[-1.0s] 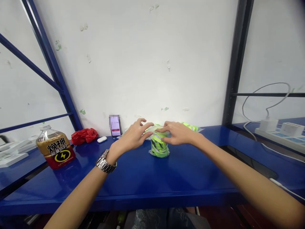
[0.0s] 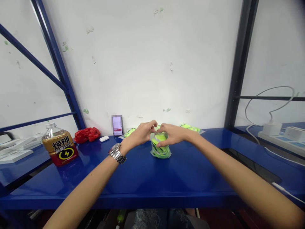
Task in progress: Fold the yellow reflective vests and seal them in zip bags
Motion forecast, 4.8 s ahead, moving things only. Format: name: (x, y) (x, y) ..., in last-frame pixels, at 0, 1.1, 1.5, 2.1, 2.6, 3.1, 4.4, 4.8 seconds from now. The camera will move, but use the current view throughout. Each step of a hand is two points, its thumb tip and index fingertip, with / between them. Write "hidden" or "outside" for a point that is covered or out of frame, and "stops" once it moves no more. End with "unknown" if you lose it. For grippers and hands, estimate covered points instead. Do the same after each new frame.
left hand: (153, 131)/(156, 129) (156, 132)/(157, 132) (154, 132)/(154, 134) (153, 133)/(154, 134) (152, 132)/(154, 136) (155, 133)/(155, 135) (161, 136)/(158, 140) (151, 139)/(157, 137)
right hand: (158, 147)/(157, 137) (171, 130)/(170, 133) (171, 131)/(170, 134) (171, 131)/(171, 134) (175, 131)/(172, 135) (170, 133)/(170, 136) (168, 135)/(166, 139) (167, 136)/(166, 140)

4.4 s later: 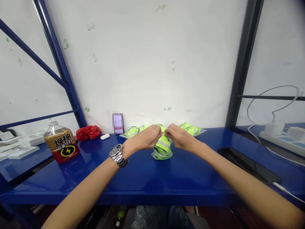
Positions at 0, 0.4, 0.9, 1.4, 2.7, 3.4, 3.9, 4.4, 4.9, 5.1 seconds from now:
left hand: (161, 135)/(159, 139) (151, 138)/(158, 136) (161, 133)/(161, 136) (161, 135)/(159, 138) (155, 134)/(159, 137) (155, 135)/(160, 135) (155, 138)/(162, 136) (157, 137)/(163, 137) (153, 132)/(154, 135) (154, 134)/(154, 136)
right hand: (168, 134)/(167, 137) (168, 135)/(166, 139) (167, 134)/(166, 134) (168, 134)/(167, 136) (168, 134)/(167, 136) (166, 133)/(163, 135) (173, 136)/(171, 136) (171, 134)/(171, 137) (175, 132)/(173, 134) (173, 132)/(172, 134)

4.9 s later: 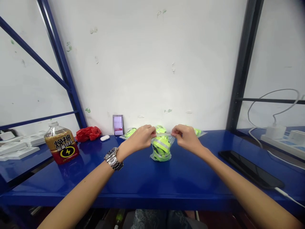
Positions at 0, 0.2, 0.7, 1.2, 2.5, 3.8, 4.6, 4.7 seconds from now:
yellow reflective vest: (161, 148) (161, 148) (162, 149) (161, 149) (165, 151) (161, 140) (159, 138) (159, 138)
clear plastic zip bag: (161, 147) (161, 147) (162, 148) (161, 148) (164, 150) (161, 140) stops
bagged yellow reflective vest: (194, 132) (194, 132) (194, 132) (194, 132) (194, 132) (184, 131) (181, 133) (181, 133)
left hand: (153, 134)/(154, 137) (154, 136)/(155, 138) (153, 139)/(158, 139) (152, 137)/(158, 138) (157, 137)/(158, 139) (160, 137)/(160, 140) (160, 143)/(160, 147) (160, 143)/(160, 147)
right hand: (175, 134)/(174, 136) (174, 134)/(173, 137) (164, 137)/(164, 137) (169, 137)/(165, 137) (170, 153)/(164, 140) (175, 140)/(175, 127) (160, 145)/(162, 151) (160, 147)/(162, 151)

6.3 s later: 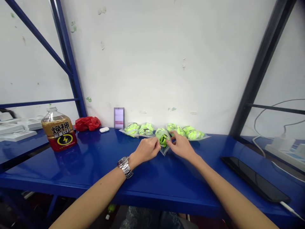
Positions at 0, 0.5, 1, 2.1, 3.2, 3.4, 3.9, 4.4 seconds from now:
yellow reflective vest: (163, 138) (167, 131) (156, 143) (153, 143) (152, 147) (153, 145) (160, 161) (164, 150)
clear plastic zip bag: (163, 141) (169, 132) (158, 143) (143, 143) (144, 145) (146, 142) (137, 142) (148, 135)
left hand: (158, 143)/(156, 148) (148, 130)/(153, 135) (147, 131)/(146, 140) (134, 122)/(135, 132) (144, 132)/(138, 140) (148, 133)/(140, 140) (136, 130)/(128, 136) unknown
right hand: (167, 140)/(169, 134) (179, 128)/(179, 129) (167, 138)/(165, 142) (170, 136)/(176, 138) (162, 143)/(163, 137) (156, 149)/(161, 146) (168, 153)/(171, 160) (171, 149)/(173, 153)

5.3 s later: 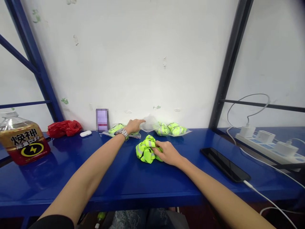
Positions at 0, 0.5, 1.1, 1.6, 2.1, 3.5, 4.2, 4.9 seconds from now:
yellow reflective vest: (147, 149) (148, 151) (139, 144) (143, 151) (138, 133) (144, 132) (146, 135) (147, 134)
left hand: (139, 126)/(145, 121) (149, 158)/(150, 148) (102, 150)/(102, 155) (146, 146)/(143, 142) (109, 117)/(109, 114) (142, 139)/(139, 149) (144, 152)/(145, 142) (147, 152)/(147, 140)
right hand: (153, 149)/(157, 151) (152, 151)/(156, 152) (173, 139)/(174, 142) (153, 150)/(155, 142) (169, 147)/(173, 150) (155, 149)/(147, 133) (157, 152)/(150, 144) (154, 149)/(153, 148)

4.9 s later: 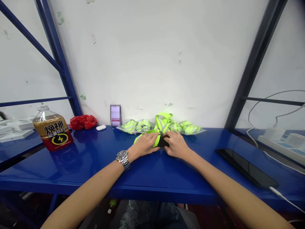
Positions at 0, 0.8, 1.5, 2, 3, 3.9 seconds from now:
left hand: (159, 147)/(159, 135) (157, 145)/(157, 132) (155, 143)/(154, 128) (155, 146)/(156, 130) (162, 133)/(163, 138) (162, 125)/(161, 126)
right hand: (167, 145)/(165, 144) (168, 145)/(164, 134) (169, 142)/(167, 129) (168, 145)/(164, 129) (168, 137)/(170, 130) (163, 132)/(156, 131)

